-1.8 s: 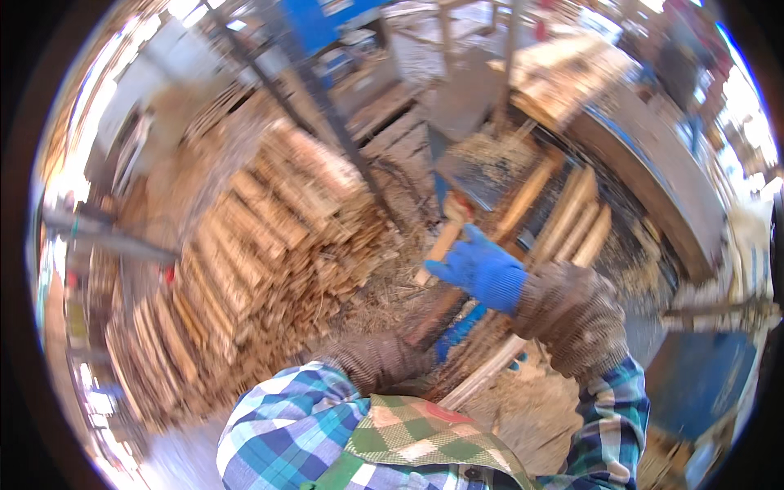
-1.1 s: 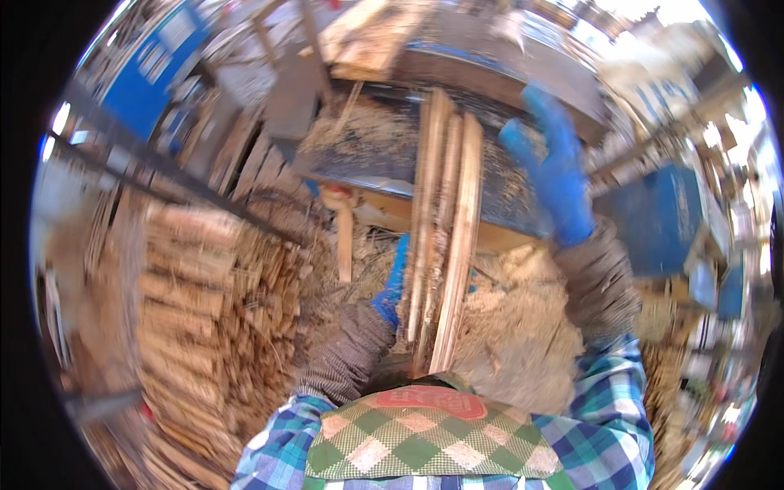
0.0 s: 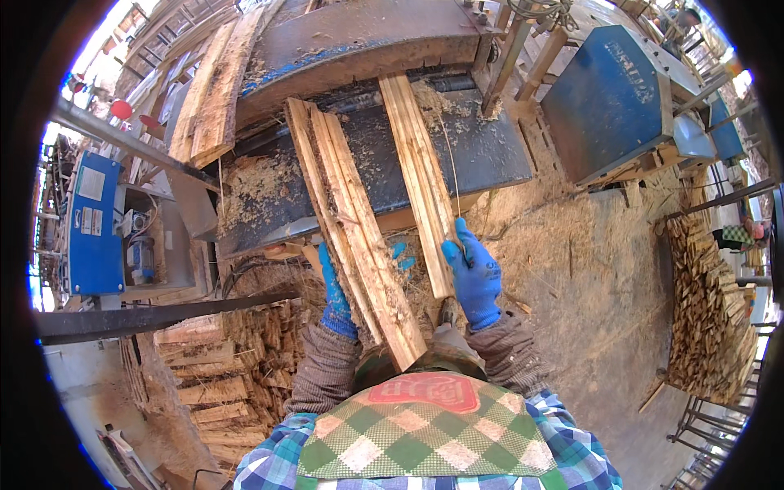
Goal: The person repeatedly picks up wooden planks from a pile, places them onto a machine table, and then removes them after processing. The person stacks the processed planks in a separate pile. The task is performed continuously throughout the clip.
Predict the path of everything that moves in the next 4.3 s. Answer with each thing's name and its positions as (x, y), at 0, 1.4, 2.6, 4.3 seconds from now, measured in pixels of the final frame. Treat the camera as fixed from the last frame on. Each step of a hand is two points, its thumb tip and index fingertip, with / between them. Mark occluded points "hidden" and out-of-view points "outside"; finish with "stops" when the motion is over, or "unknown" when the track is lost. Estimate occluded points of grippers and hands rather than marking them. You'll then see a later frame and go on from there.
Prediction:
knotty split wooden plank: (370, 239) (395, 197) hidden hidden
pale bark-edged plank: (347, 227) (328, 232) (384, 226) hidden
narrow dark-barked plank: (325, 214) (299, 223) (343, 237) (394, 196)
left hand: (320, 250)/(351, 236) (307, 262)/(349, 242) (364, 272)/(339, 253) (404, 264)/(380, 232)
right hand: (444, 242)/(458, 218) (428, 264)/(437, 237) (408, 305)/(423, 269) (415, 267)/(432, 231)

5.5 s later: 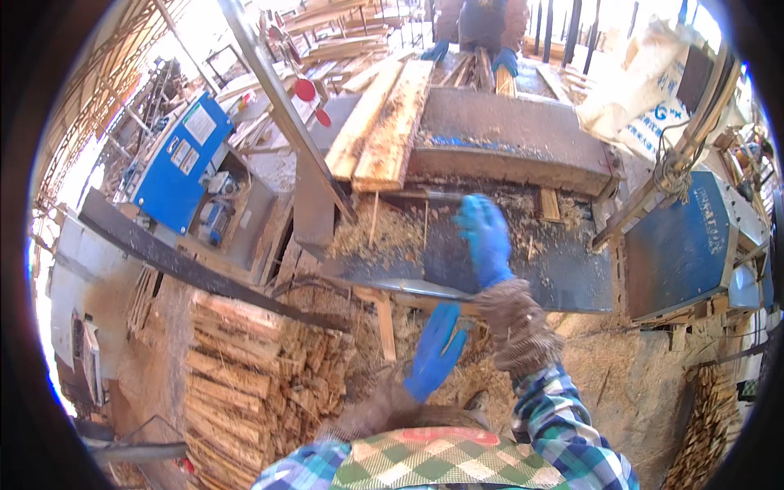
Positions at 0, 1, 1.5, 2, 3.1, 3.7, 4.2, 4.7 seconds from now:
broad knotty plank: (396, 122) (474, 313) (471, 311) (429, 278) hidden hidden hidden hidden
broad orange-grained plank: (382, 184) (434, 341) (380, 295) (384, 282) (409, 292) (402, 254) (417, 188) hidden
slender pale plank: (364, 119) (364, 119) (364, 119) (364, 119) (364, 119) (364, 119) (366, 108) (458, 271)
left hand: (466, 333)/(458, 305) (403, 356)/(455, 348) (366, 303)/(372, 309) (365, 289)/(367, 294) (392, 336)/(385, 312) (389, 347)/(370, 299) (380, 169)/(391, 169) (442, 375)/(448, 339)
right hand: (477, 199)/(477, 196) (490, 384)/(494, 365) (477, 383)/(498, 364) (434, 341)/(453, 324) (417, 349)/(438, 326) (418, 295)/(430, 274) (437, 233)/(450, 218) (463, 336)/(483, 309)

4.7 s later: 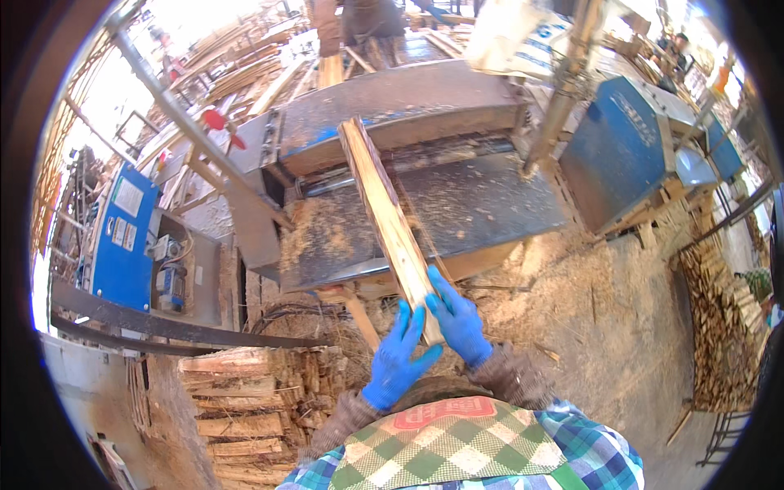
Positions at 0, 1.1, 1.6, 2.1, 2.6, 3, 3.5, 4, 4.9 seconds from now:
slender pale plank: (390, 227) (485, 172) hidden hidden hidden hidden hidden hidden hidden
left hand: (427, 340)/(416, 304) (443, 216)/(430, 190) (331, 360)/(314, 363) outside outside outside outside outside outside
right hand: (430, 296)/(437, 266) (521, 194)/(528, 185) (509, 166)/(512, 154) (398, 361)/(392, 352) outside outside outside outside outside

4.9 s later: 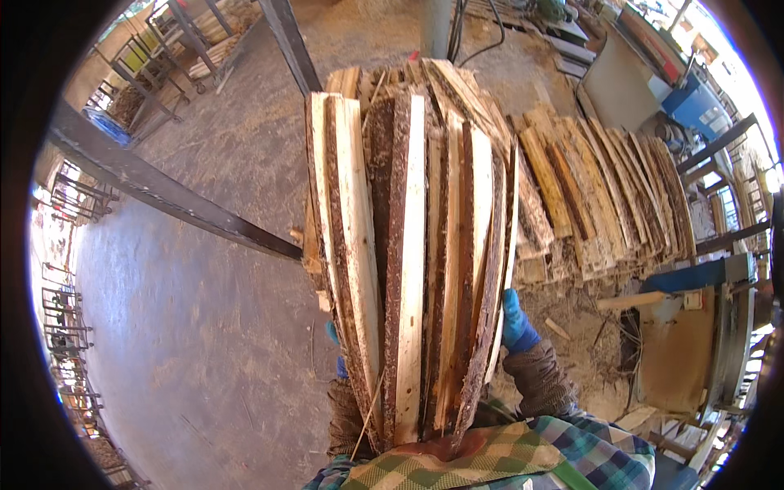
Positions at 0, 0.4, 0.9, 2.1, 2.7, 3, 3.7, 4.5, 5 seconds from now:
bundle of bark-edged planks: (410, 257) (436, 284) (631, 337) hidden (764, 303) stops
pointed pale plank: (505, 263) (544, 299) (659, 425) hidden (745, 394) (713, 423) (725, 417) (707, 423) (680, 443)
left hand: (334, 383)/(352, 372) (353, 376)/(372, 362) (456, 357)/(470, 347) unknown
right hand: (506, 292)/(477, 287) (534, 341)/(503, 327) (628, 464)/(624, 437) unknown

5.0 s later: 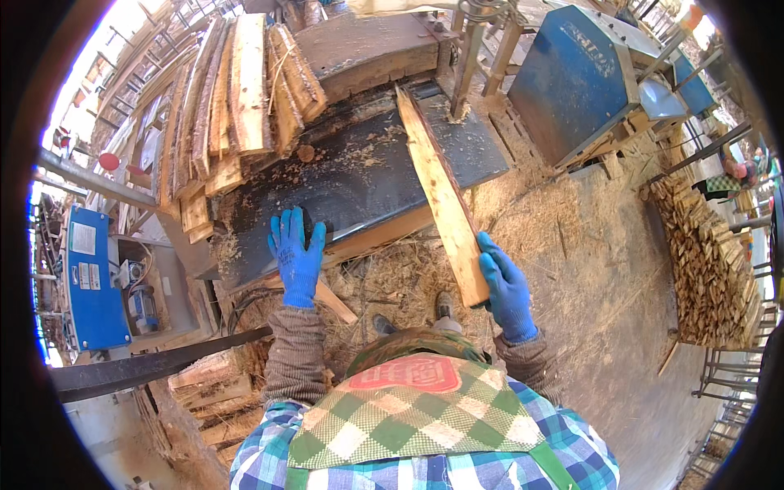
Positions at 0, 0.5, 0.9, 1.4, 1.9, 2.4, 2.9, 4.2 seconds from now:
pointed pale plank: (443, 198) (423, 140) (388, 97) hidden hidden hidden hidden hidden
short bark-edged plank: (300, 73) (300, 73) (300, 73) (343, 168) (422, 198) (414, 152) (428, 143) hidden
short pale plank: hidden hidden hidden (339, 173) (395, 240) (395, 215) (398, 210) (432, 154)
orange plank with dark bark edges: (284, 100) (284, 100) (284, 100) (312, 161) (375, 245) (380, 216) (389, 200) (389, 226)
left hand: (322, 228)/(297, 210) (321, 219)/(300, 204) (328, 219)/(304, 206) (358, 212)/(373, 200) (397, 263)/(409, 251) (398, 239)/(405, 221) (404, 248)/(408, 220) (395, 244)/(407, 240)
right hand: (484, 259)/(482, 239) (457, 165)/(455, 144) (296, 94)/(330, 81) (369, 274)/(393, 212) (444, 237)/(448, 216) (438, 171)/(439, 158) (453, 166)/(454, 152) (448, 168)/(454, 149)

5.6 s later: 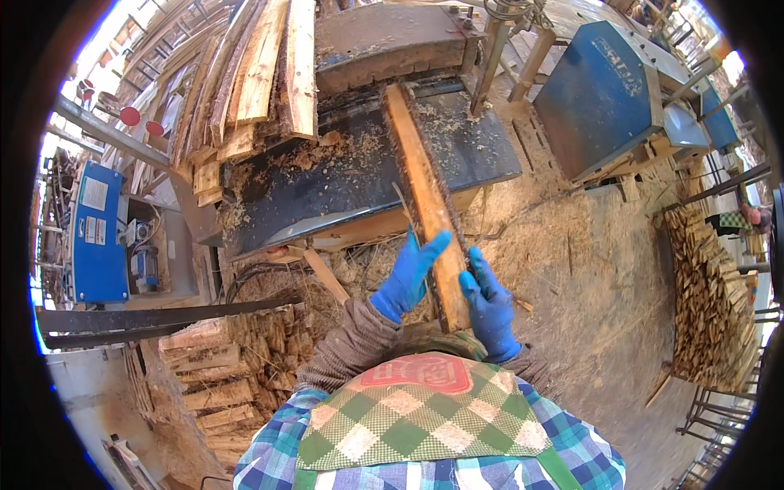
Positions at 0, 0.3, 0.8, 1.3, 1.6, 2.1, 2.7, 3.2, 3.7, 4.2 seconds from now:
orange plank with dark bark edges: (426, 206) (441, 186) (423, 129) hidden hidden hidden hidden hidden hidden hidden
tapered knotty plank with bark: (300, 64) (300, 64) (300, 64) (259, 123) (268, 251) (411, 208) (416, 170) (396, 110) hidden hidden
broad yellowish slabs with bark: (258, 61) (258, 61) (258, 61) (258, 61) (258, 61) (258, 61) (258, 61) (258, 61) (252, 58) (318, 124)
left hand: (445, 239)/(441, 222) (472, 309)/(441, 246) (402, 169)/(372, 142) (223, 234)/(205, 226) (130, 285)/(138, 264) (387, 192)/(352, 162) (359, 155)/(353, 147) (367, 252)/(363, 251) (315, 303)/(319, 293) (311, 159)/(358, 139)
right hand: (462, 278)/(473, 251) (475, 248)/(485, 224) (457, 137)/(467, 122) (445, 142)/(456, 114) (472, 244)/(465, 184) (437, 291)/(452, 258) (448, 228)/(459, 201) (400, 106)/(412, 85) (249, 80)/(287, 65) (358, 226)/(378, 157)

